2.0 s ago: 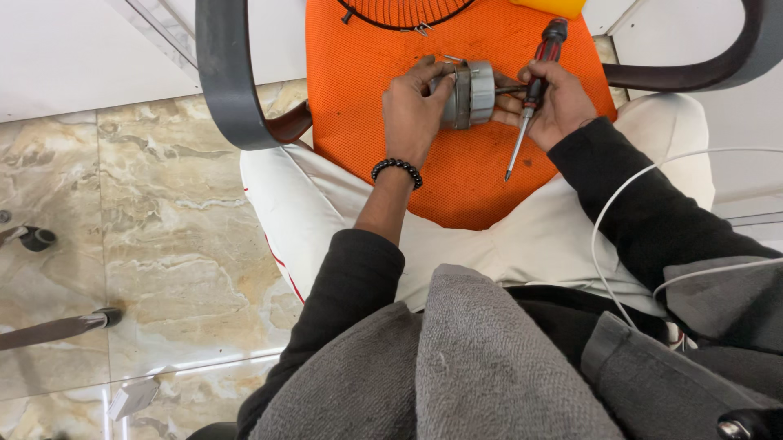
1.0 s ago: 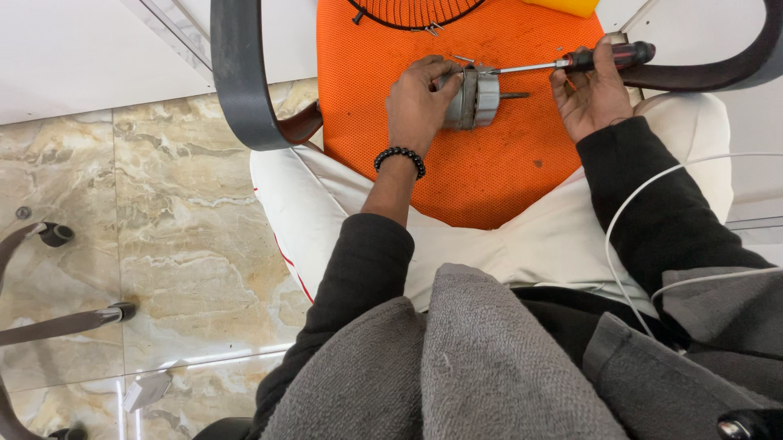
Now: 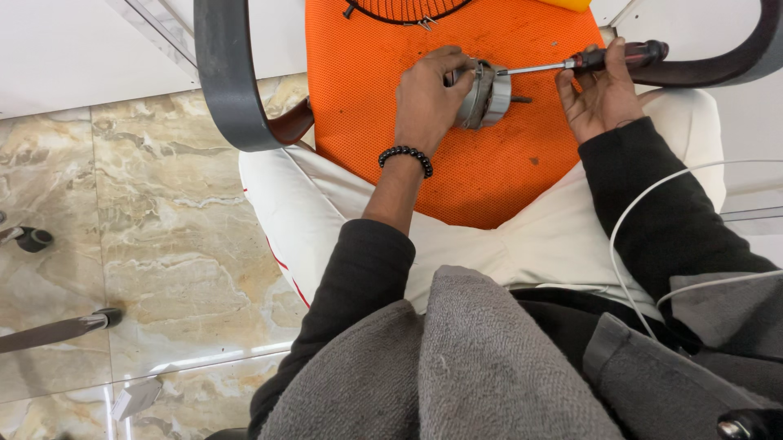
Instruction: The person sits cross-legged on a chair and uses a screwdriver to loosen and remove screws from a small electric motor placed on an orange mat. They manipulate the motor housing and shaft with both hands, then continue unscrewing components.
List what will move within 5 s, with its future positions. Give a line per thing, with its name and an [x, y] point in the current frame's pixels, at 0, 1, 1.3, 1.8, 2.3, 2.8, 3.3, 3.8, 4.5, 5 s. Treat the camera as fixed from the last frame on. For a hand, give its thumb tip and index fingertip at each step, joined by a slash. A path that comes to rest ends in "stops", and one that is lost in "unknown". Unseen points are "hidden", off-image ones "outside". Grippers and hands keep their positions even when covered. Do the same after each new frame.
left hand: [471, 72]/[470, 62] [473, 80]/[470, 67] [470, 78]/[467, 67] [463, 79]/[461, 66] [463, 79]/[457, 69] [462, 81]/[458, 70] stops
right hand: [622, 36]/[588, 56] [604, 43]/[589, 56] [617, 42]/[594, 48] [612, 35]/[591, 42] [607, 34]/[582, 52] [611, 38]/[585, 39] [599, 46]/[585, 53] [608, 39]/[582, 50] [613, 42]/[583, 49] [601, 40]/[580, 51]

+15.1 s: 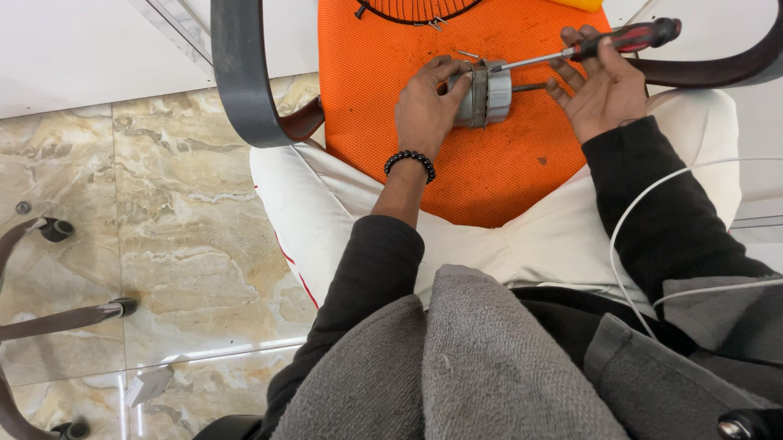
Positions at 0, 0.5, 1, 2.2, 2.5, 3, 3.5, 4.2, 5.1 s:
right hand: [612, 44]/[589, 39] [623, 40]/[587, 43] [608, 39]/[579, 49] [614, 36]/[582, 54] [612, 37]/[586, 51] [601, 47]/[582, 48] [604, 52]/[580, 55] [604, 50]/[583, 50] [592, 51]/[576, 51]

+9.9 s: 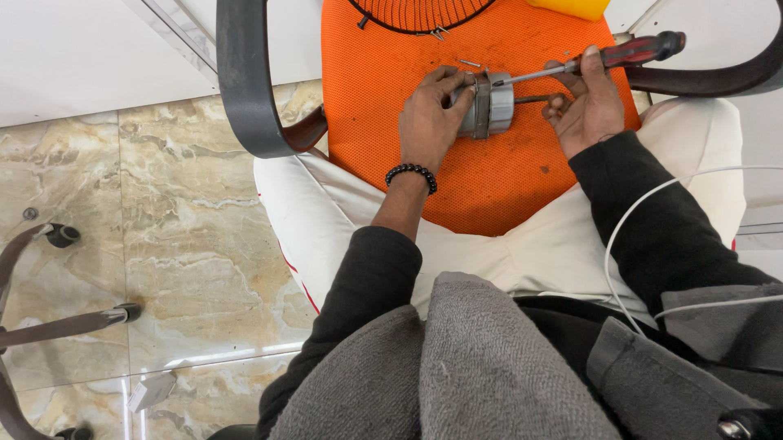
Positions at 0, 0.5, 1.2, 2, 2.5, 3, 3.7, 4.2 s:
small gray electric motor: [486, 104] [484, 101] [476, 88] [474, 86] [479, 89] [474, 100] stops
red and black screwdriver: [590, 62] [586, 63] [582, 81] [556, 64] [557, 58] [528, 74] [535, 76] [535, 76]
left hand: [470, 91]/[465, 79] [470, 90]/[466, 78] [468, 101]/[451, 58] [438, 101]/[433, 87] [437, 101]/[437, 94] [436, 101]/[435, 109] [485, 105]/[476, 67] [488, 116]/[481, 73]
right hand: [596, 49]/[576, 65] [597, 49]/[572, 62] [564, 76]/[570, 88] [520, 90]/[523, 72] [530, 83]/[530, 74] [521, 90]/[515, 96] [511, 100]/[504, 81] [492, 104]/[495, 63]

